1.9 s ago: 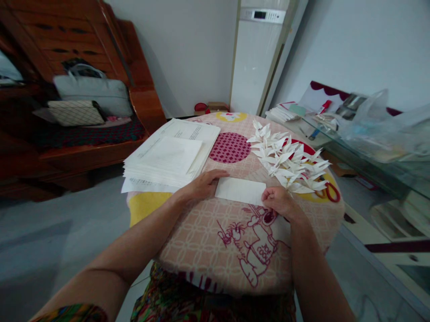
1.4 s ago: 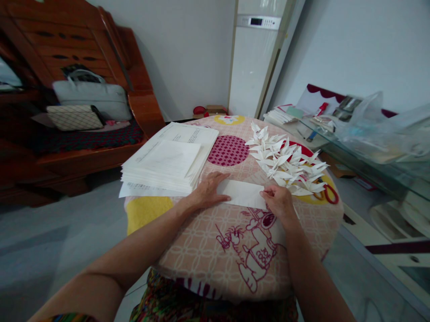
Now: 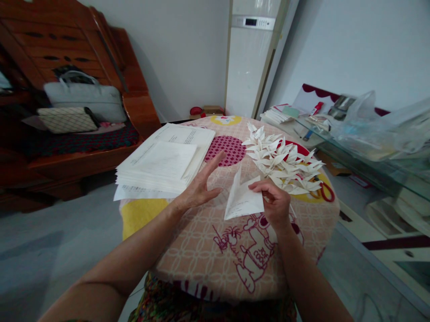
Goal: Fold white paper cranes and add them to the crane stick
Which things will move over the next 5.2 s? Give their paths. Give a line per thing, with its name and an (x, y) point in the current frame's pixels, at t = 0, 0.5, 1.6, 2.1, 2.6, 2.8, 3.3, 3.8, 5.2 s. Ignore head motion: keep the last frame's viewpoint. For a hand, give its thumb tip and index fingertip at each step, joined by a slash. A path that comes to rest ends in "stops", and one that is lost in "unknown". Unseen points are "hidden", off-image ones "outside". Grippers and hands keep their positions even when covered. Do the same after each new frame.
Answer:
white origami paper sheet: (243, 197) (238, 199) (238, 190) stops
left hand: (227, 191)/(225, 156) (225, 202)/(232, 195) (222, 199)/(230, 199) (221, 186)/(221, 179) (217, 185)/(215, 166) (217, 185)/(219, 173) (217, 185)/(219, 183) stops
right hand: (254, 195)/(254, 194) (252, 195)/(252, 196) (254, 205)/(249, 205) (256, 195)/(257, 177) (256, 193)/(252, 190) stops

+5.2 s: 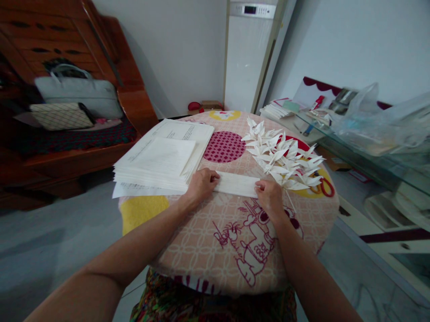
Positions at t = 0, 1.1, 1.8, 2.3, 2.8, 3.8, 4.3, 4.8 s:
white origami paper sheet: (237, 184) (238, 183) (240, 184) (239, 184) (238, 184) (236, 185) (236, 187) (227, 176)
left hand: (215, 181)/(219, 178) (228, 191)/(239, 189) (229, 191)/(238, 188) (232, 191)/(237, 183) (224, 191)/(231, 181) (217, 179)/(226, 168) (224, 178)/(229, 176) (218, 165)/(212, 169)
right hand: (257, 187)/(253, 184) (246, 189)/(241, 191) (253, 197)/(250, 197) (245, 192)/(244, 193) (244, 194)/(243, 194) (254, 183)/(253, 187) (253, 184)/(252, 188) (255, 179)/(257, 169)

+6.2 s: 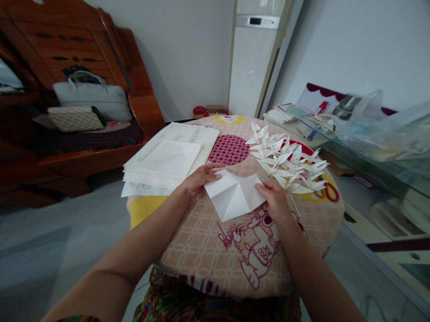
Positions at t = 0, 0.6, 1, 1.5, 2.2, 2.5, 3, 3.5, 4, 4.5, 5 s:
white origami paper sheet: (236, 192) (236, 191) (237, 181) (233, 183) (236, 191) stops
left hand: (223, 179)/(225, 167) (226, 178)/(227, 167) (227, 180)/(226, 163) (224, 183)/(225, 168) (223, 184)/(223, 175) (221, 185)/(222, 178) (229, 186)/(234, 181) (224, 183)/(227, 183) (222, 182)/(225, 184) stops
right hand: (256, 185)/(258, 187) (258, 184)/(256, 178) (247, 191)/(249, 182) (243, 191)/(248, 176) (258, 187)/(256, 183) (246, 190)/(249, 184) (242, 193)/(239, 184) (251, 196)/(246, 195) (243, 197)/(246, 187) (246, 196)/(243, 190) (252, 195)/(247, 196)

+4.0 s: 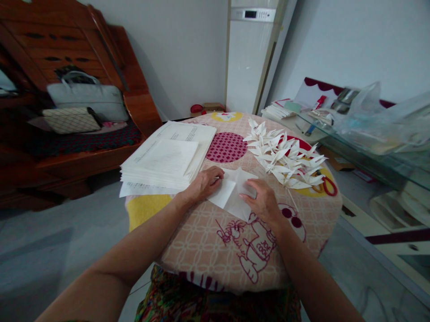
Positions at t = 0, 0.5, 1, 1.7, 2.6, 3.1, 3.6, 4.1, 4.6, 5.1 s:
left hand: (220, 180)/(223, 181) (220, 181)/(224, 181) (218, 179)/(223, 179) (220, 182)/(225, 182) (229, 181)/(230, 183) (232, 180)/(236, 180) (235, 181)/(239, 179) (239, 184)/(240, 182) (237, 183)/(237, 184) (235, 183)/(235, 184)
right hand: (241, 193)/(243, 184) (244, 193)/(241, 187) (250, 191)/(245, 192) (244, 191)/(240, 189) (248, 185)/(243, 187) stops

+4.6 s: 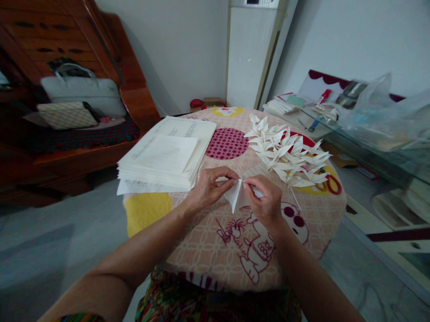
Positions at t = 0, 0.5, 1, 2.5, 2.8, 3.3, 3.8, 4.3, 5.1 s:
white origami paper sheet: (237, 194) (236, 193) (237, 194) (239, 195) (240, 195) (240, 193) (239, 186) (237, 186) (239, 179)
left hand: (238, 181)/(238, 182) (235, 181)/(236, 183) (234, 183)/(236, 184) (240, 185)/(241, 186) (240, 184)/(241, 186) (240, 184)/(242, 184) (240, 169)/(238, 172) (241, 170)/(236, 172) (242, 173)/(242, 168)
right hand: (248, 184)/(242, 186) (249, 184)/(242, 186) (247, 184)/(240, 187) (248, 185)/(243, 188) (248, 185)/(243, 188) (248, 183)/(243, 182) (247, 173)/(247, 173) (244, 168)/(245, 177) (248, 173)/(242, 175)

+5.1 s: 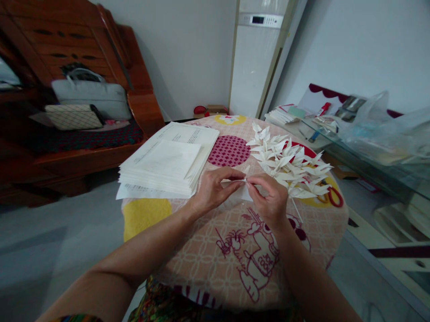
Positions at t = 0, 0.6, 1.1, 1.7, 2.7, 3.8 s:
white origami paper sheet: (242, 189) (241, 192) (241, 198) (239, 197) (244, 198) (244, 198)
left hand: (244, 183)/(245, 178) (244, 182)/(245, 180) (244, 179)/(240, 184) (235, 185)/(238, 181) (237, 207)/(247, 204) (236, 206)/(247, 205)
right hand: (251, 183)/(245, 185) (251, 184)/(245, 185) (247, 185)/(246, 184) (250, 190)/(246, 192) (258, 190)/(255, 190) (259, 196)/(258, 196)

